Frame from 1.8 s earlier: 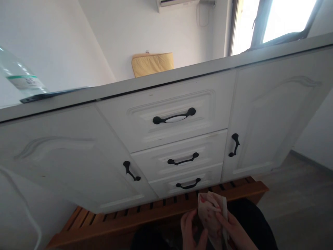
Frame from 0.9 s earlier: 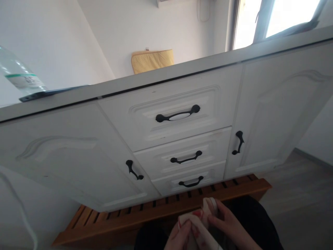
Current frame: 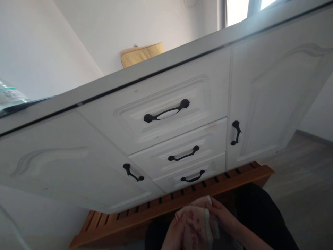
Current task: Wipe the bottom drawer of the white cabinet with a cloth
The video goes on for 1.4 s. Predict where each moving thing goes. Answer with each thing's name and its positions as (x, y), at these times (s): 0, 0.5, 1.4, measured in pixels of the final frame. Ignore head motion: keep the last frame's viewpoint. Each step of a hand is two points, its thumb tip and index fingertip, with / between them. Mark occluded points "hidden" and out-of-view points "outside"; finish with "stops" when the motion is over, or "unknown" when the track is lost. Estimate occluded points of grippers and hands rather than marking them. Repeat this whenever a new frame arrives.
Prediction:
pale pink cloth with red print: (198, 222) (198, 225) (192, 217)
left hand: (186, 215)/(194, 213) (188, 218)/(196, 211) (185, 209)/(185, 200)
right hand: (207, 205)/(200, 204) (204, 214)/(205, 211) (200, 223)/(193, 207)

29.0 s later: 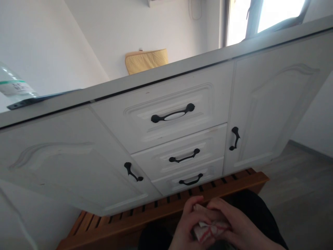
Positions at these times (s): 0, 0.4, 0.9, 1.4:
pale pink cloth with red print: (209, 228) (207, 230) (208, 231) (198, 218)
left hand: (214, 243)/(211, 225) outside/(211, 225) (213, 238)/(212, 229) (199, 216)/(195, 215)
right hand: (214, 232)/(206, 214) (214, 235)/(214, 235) (213, 242)/(220, 229) (218, 217)/(208, 200)

